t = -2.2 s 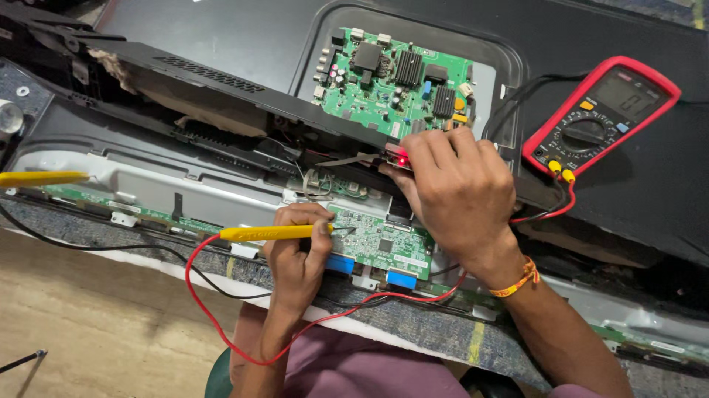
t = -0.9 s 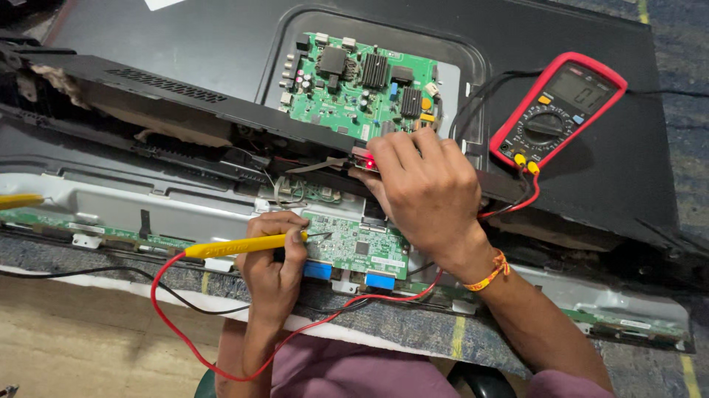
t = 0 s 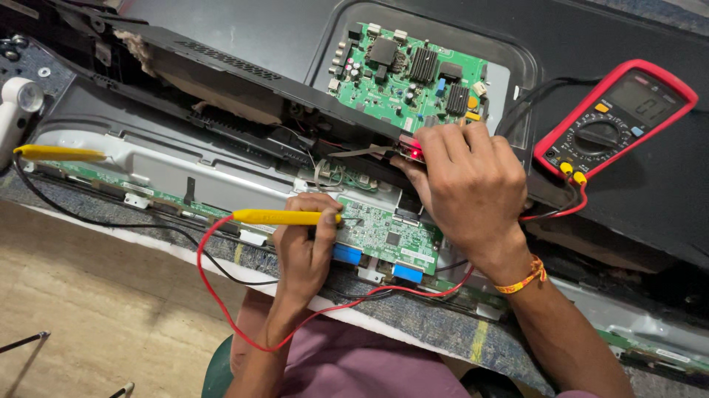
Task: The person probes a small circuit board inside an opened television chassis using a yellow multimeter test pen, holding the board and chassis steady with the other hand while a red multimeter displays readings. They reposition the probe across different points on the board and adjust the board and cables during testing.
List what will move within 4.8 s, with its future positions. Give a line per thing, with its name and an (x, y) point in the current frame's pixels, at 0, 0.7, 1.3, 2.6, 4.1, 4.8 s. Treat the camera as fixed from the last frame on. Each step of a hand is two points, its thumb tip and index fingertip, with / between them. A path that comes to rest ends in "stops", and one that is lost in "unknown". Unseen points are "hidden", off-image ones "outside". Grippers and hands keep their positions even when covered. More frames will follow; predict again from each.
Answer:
yellow test probe with red lead: (288, 218) (298, 202) (301, 207) (298, 206) (305, 195) (308, 197)
left hand: (330, 209)/(330, 213) (340, 204)/(340, 205) (345, 205)/(343, 208) (345, 201)/(341, 205) (352, 190)/(348, 197) (356, 193)/(352, 198)
right hand: (399, 168)/(425, 139) (401, 161)/(424, 134) (405, 159)/(429, 135) (399, 293)/(407, 252) (563, 283)/(563, 257) (567, 252)/(591, 225)

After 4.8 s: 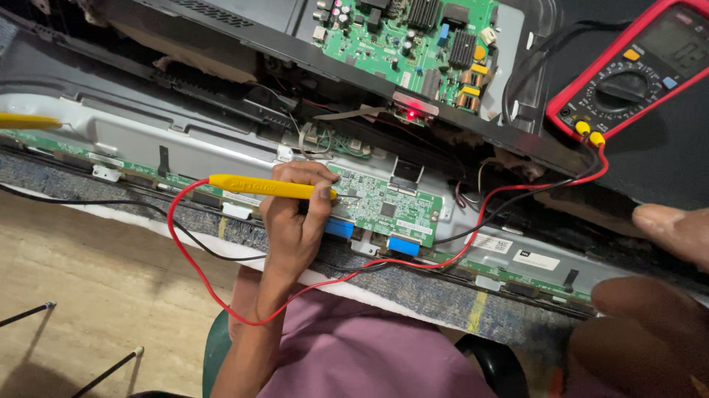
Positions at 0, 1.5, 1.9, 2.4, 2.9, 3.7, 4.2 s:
yellow test probe with red lead: (273, 188) (265, 226) (264, 233) (265, 238) (265, 237) (228, 273) (217, 314)
left hand: (328, 182)/(325, 188) (324, 221)/(321, 222) (323, 227)/(318, 228) (325, 231)/(321, 231) (324, 229)/(320, 231) (280, 255)/(285, 244) (265, 283)/(258, 266)
right hand: (570, 255)/(603, 224) (512, 289)/(539, 244) (502, 309)/(530, 256) (518, 296)/(542, 255) (505, 299)/(535, 255) (498, 325)/(525, 280) (491, 326)/(512, 290)

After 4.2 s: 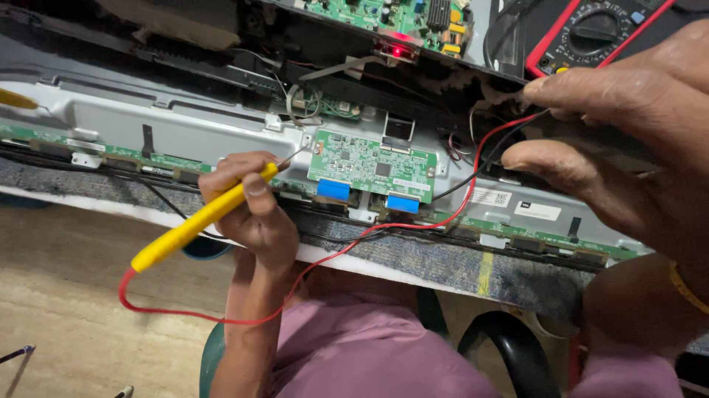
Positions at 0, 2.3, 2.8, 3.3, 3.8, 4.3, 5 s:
yellow test probe with red lead: (205, 218) hidden (463, 256) (440, 254) (405, 261) (397, 265) (397, 260)
blue-tabbed ribbon cable: (402, 203) (402, 203) (402, 203) (402, 203) (430, 180) (412, 181) (419, 182)
left hand: (259, 179)/(250, 170) (439, 198)/(434, 191) (465, 210)/(464, 203) (444, 199)/(421, 177) (416, 206)/(396, 173) (410, 212)/(389, 177) (411, 210)/(394, 174)

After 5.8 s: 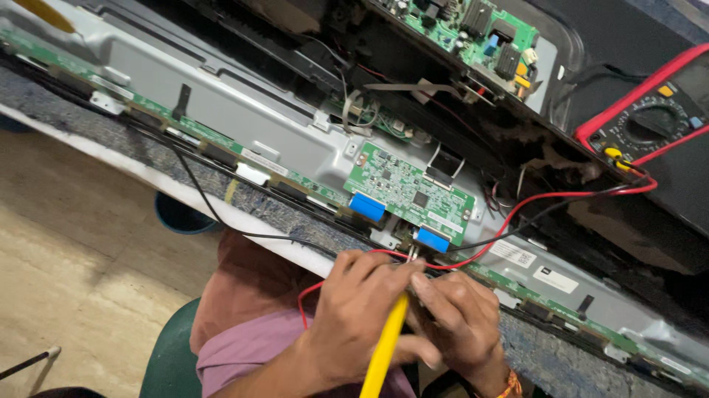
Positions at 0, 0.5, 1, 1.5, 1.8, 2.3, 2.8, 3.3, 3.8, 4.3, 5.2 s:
yellow test probe with red lead: (387, 343) (481, 330) (406, 283) (385, 274) (390, 275) (393, 271) (394, 266) (394, 263) (415, 276) (389, 274) (386, 263)
left hand: (440, 357)/(415, 263) (352, 230)/(358, 195) (335, 226)/(352, 195) (326, 233)/(342, 202) (329, 224)/(342, 199) (331, 220)/(344, 196) (331, 214)/(345, 190) (331, 214)/(345, 186) (332, 211)/(347, 187) (329, 211)/(345, 181) (337, 200)/(343, 168)
right hand: (403, 302)/(413, 282) (439, 283)/(441, 255) (377, 218)/(383, 198) (368, 203)/(375, 192) (371, 205)/(377, 192) (372, 203)/(380, 189) (369, 201)/(376, 187) (367, 199)/(375, 184) (384, 202)/(393, 188) (354, 217)/(368, 199) (358, 208)/(371, 182)

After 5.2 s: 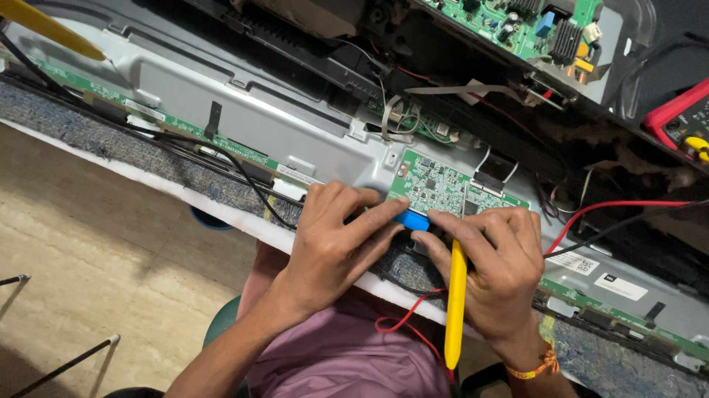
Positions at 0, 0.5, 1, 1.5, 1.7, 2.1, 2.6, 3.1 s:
yellow test probe with red lead: (455, 303) (462, 314) (437, 372) (360, 161) (384, 159) (382, 153) (383, 157) (383, 160)
left hand: (396, 231)/(403, 201) (386, 231)/(386, 209) (475, 356)/(484, 308) (413, 163)/(407, 161) (437, 160)/(427, 156) (436, 157)/(425, 156) (435, 159)/(426, 159) (435, 160)/(426, 164)
right hand: (418, 239)/(434, 213) (421, 244)/(437, 223) (443, 286)/(452, 256) (522, 263)/(536, 253) (524, 257)/(537, 249) (516, 255)/(530, 245) (511, 257)/(526, 247) (536, 267)/(554, 262)

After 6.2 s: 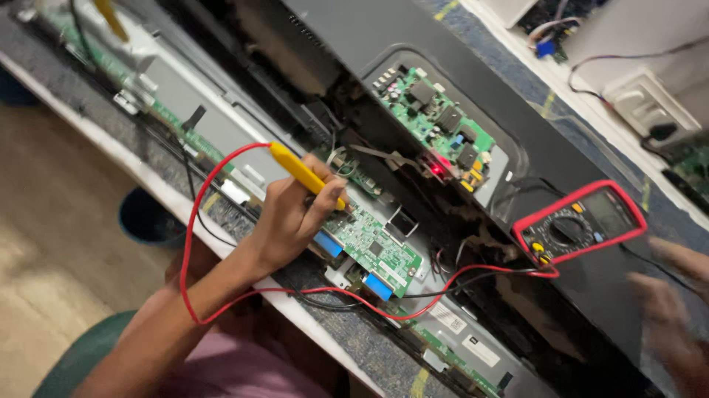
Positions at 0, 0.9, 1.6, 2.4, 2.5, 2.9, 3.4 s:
yellow test probe with red lead: (308, 177) (276, 171) (277, 170) (267, 173) stops
left hand: (339, 187)/(336, 187) (310, 179)/(310, 181) (313, 177)/(311, 180) (309, 180)/(301, 183) stops
right hand: (581, 263)/(618, 228) (390, 175)/(424, 163) (402, 162)/(428, 163) (418, 170)/(427, 165) stops

